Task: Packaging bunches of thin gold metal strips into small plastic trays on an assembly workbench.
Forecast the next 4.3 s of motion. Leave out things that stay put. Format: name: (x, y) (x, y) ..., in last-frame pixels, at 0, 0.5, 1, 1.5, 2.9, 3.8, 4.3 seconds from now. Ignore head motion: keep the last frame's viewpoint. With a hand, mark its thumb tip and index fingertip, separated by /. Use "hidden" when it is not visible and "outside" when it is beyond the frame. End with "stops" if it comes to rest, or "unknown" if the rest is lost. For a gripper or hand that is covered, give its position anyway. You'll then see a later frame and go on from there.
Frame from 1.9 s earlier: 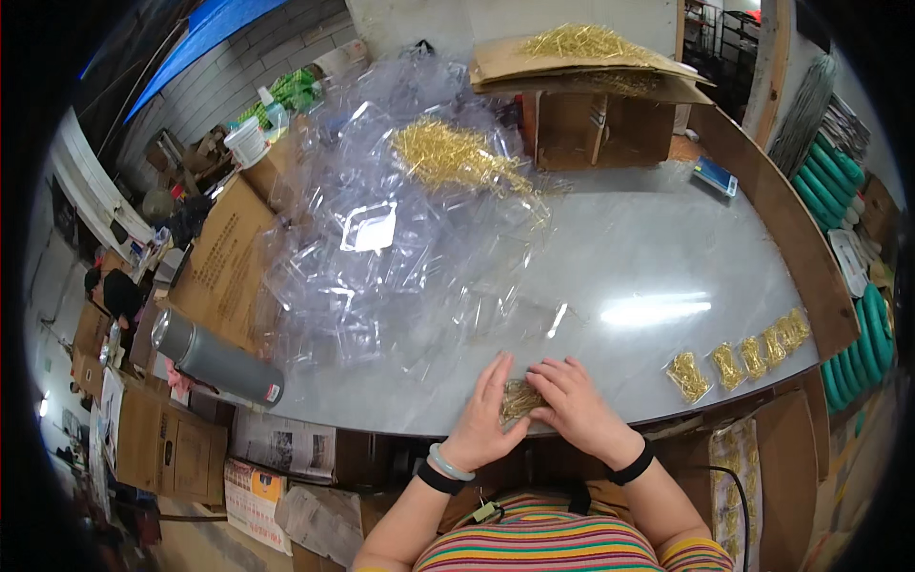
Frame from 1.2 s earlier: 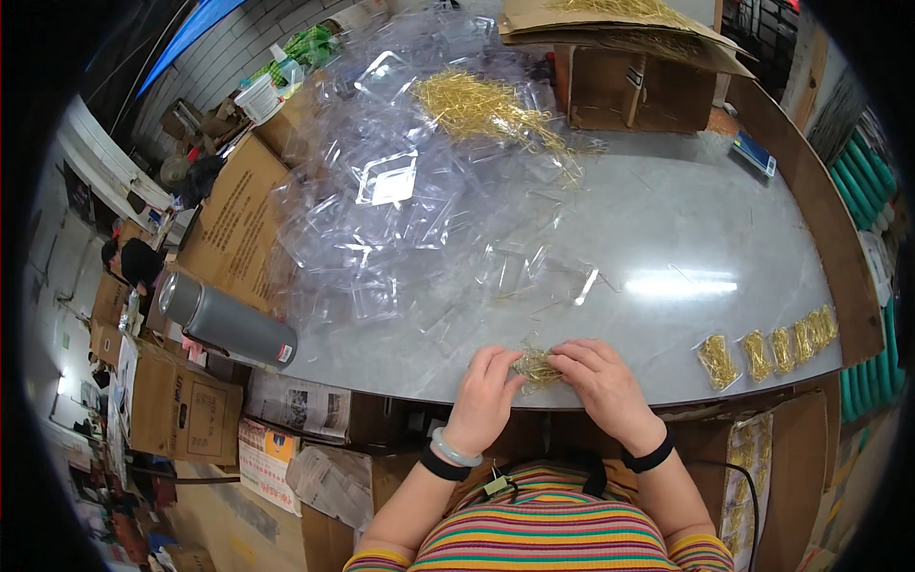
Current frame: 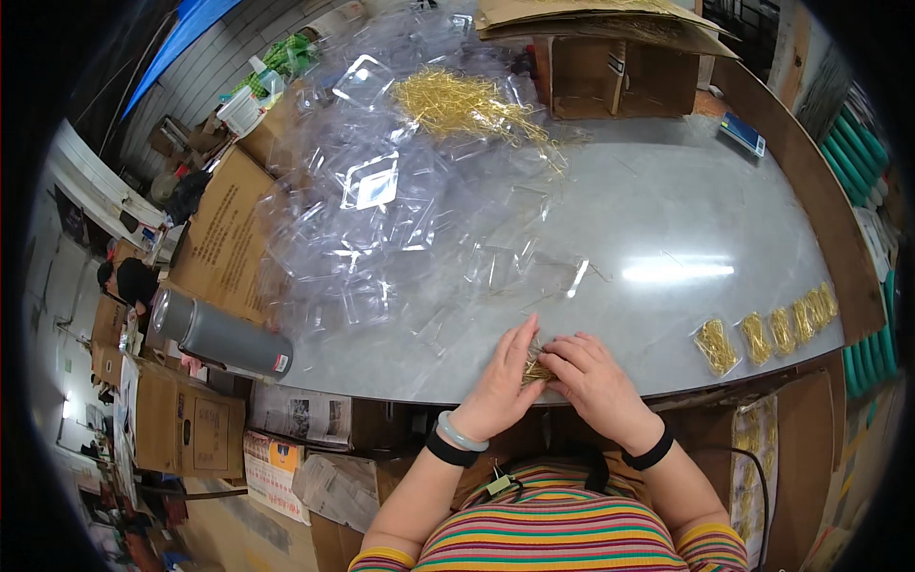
small bunch of gold strips: (538, 369) (531, 370) (527, 375) (556, 364) (545, 369) (539, 373) (549, 368)
left hand: (542, 386)/(532, 318) (532, 392)/(516, 346) (527, 394)/(525, 339) (548, 393)/(545, 340) (542, 386)/(534, 339) (538, 386)/(538, 345) (542, 386)/(543, 344)
right hand: (558, 382)/(546, 358) (555, 387)/(551, 353) (565, 384)/(544, 365) (572, 387)/(560, 330) (568, 386)/(565, 339) (537, 394)/(537, 339) (576, 375)/(576, 365)

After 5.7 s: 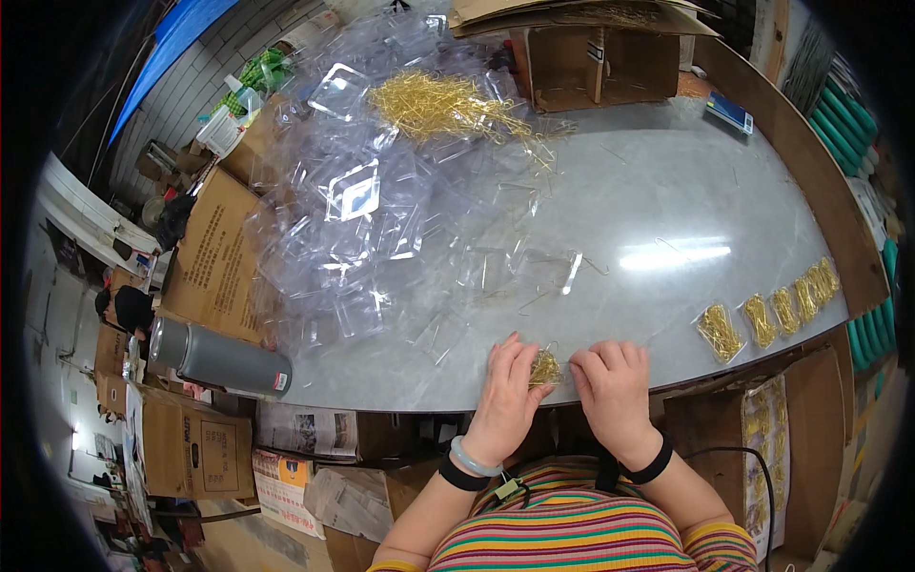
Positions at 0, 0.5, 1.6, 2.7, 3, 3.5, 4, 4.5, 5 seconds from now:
small bunch of gold strips: (543, 368) (543, 373) (519, 380) (551, 364) (555, 366) (555, 365) (539, 373) stops
left hand: (543, 386)/(535, 347) (542, 387)/(538, 345) (513, 404)/(499, 349) (531, 394)/(535, 344) (544, 386)/(547, 350) (542, 386)/(548, 349) (524, 385)/(526, 331) (524, 398)/(521, 344) (410, 365)/(402, 361)
right hand: (577, 370)/(580, 364) (566, 367)/(561, 353) (546, 382)/(533, 359) (574, 410)/(569, 394) (583, 396)/(577, 383) (568, 399)/(562, 388) (548, 398)/(543, 353) (555, 389)/(540, 357) (571, 381)/(551, 353)

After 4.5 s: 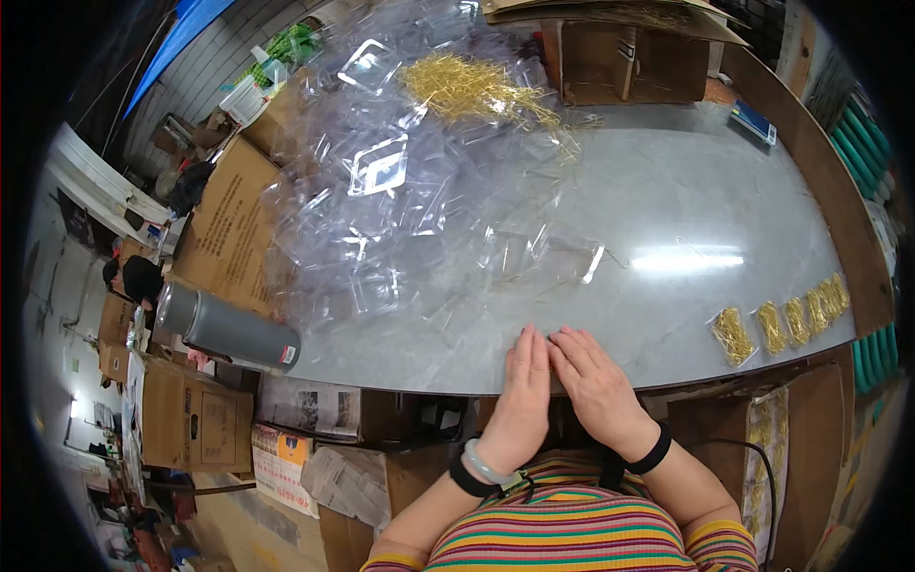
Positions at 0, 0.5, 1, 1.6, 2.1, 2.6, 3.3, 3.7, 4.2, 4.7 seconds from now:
small bunch of gold strips: (552, 360) (551, 358) (555, 358) (553, 354) (540, 370) (539, 415) (554, 368) (565, 366) stops
small clear plastic tray: (450, 316) (450, 316) (493, 364) (545, 435) (558, 420) (544, 414) (554, 369) (568, 363) stops
left hand: (536, 386)/(536, 331) (423, 346)/(415, 341) (475, 356)/(482, 358) (506, 438)/(504, 444) (519, 420)/(521, 426) (522, 417)/(523, 419) (551, 381)/(542, 337) (560, 384)/(559, 338) stops
right hand: (566, 379)/(554, 346) (584, 372)/(565, 342) (590, 370)/(571, 342) (589, 369)/(568, 342) (575, 384)/(554, 357) (565, 419)/(547, 403) (565, 371)/(558, 343) (582, 380)/(578, 350) (594, 355)/(592, 348) (574, 372)/(582, 345)

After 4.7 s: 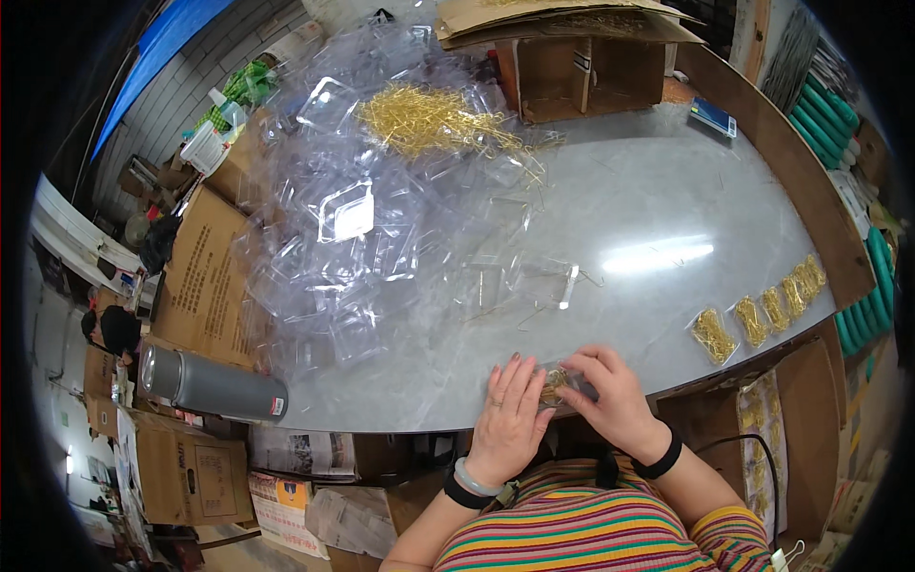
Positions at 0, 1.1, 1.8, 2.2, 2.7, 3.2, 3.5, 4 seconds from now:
small bunch of gold strips: (552, 386) (528, 376) (458, 359) (442, 358) (442, 359) (448, 357) (449, 355) (457, 386)
small clear plastic tray: (553, 389) (530, 375) (457, 361) (446, 360) (445, 362) (450, 360) (451, 358) (460, 388)
large tangle of gold strips: (420, 119) (420, 119) (420, 119) (420, 119) (418, 99) (463, 64) (544, 97) (562, 113)
left hand: (545, 411)/(542, 369) (520, 397)/(516, 360) (467, 391)/(456, 358) (476, 391)/(453, 359) (478, 389)/(453, 354) (480, 385)/(460, 355) (478, 382)/(457, 353) (472, 376)/(449, 345)
right hand: (562, 393)/(567, 367) (576, 325)/(560, 282) (572, 292)/(548, 283) (467, 136)/(445, 85) (447, 108)/(447, 82) (506, 65)/(507, 48) (583, 111)/(561, 103) (609, 123)/(584, 111)

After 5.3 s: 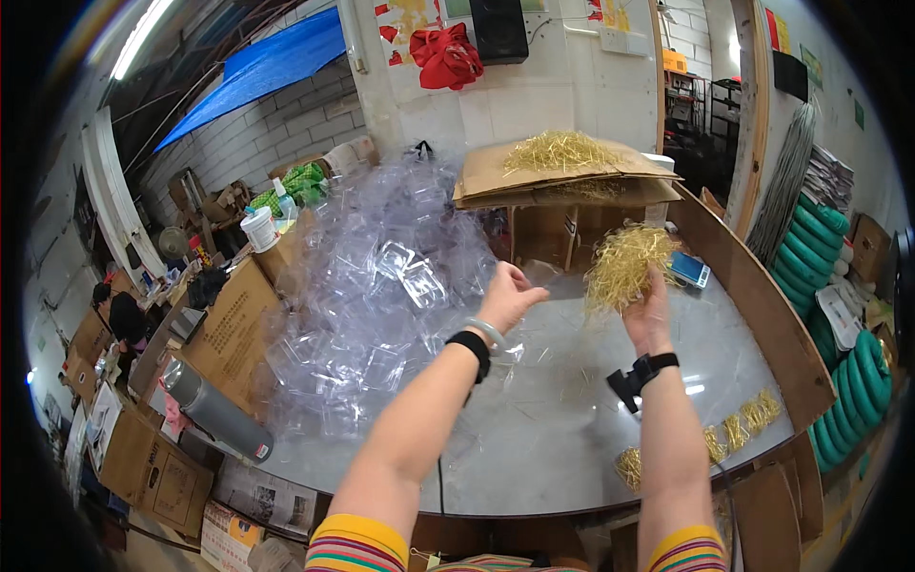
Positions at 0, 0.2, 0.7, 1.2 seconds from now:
large tangle of gold strips: (628, 266) (650, 271) (635, 275) (600, 346)
small clear plastic tray: (540, 277) (492, 281) hidden hidden
left hand: (547, 294)/(519, 276) (500, 309)/(468, 273) (592, 317)/(586, 280) (569, 342)/(564, 326)
right hand: (646, 265)/(636, 259) (658, 275)/(656, 273) (666, 269)/(648, 265) (654, 354)/(656, 331)

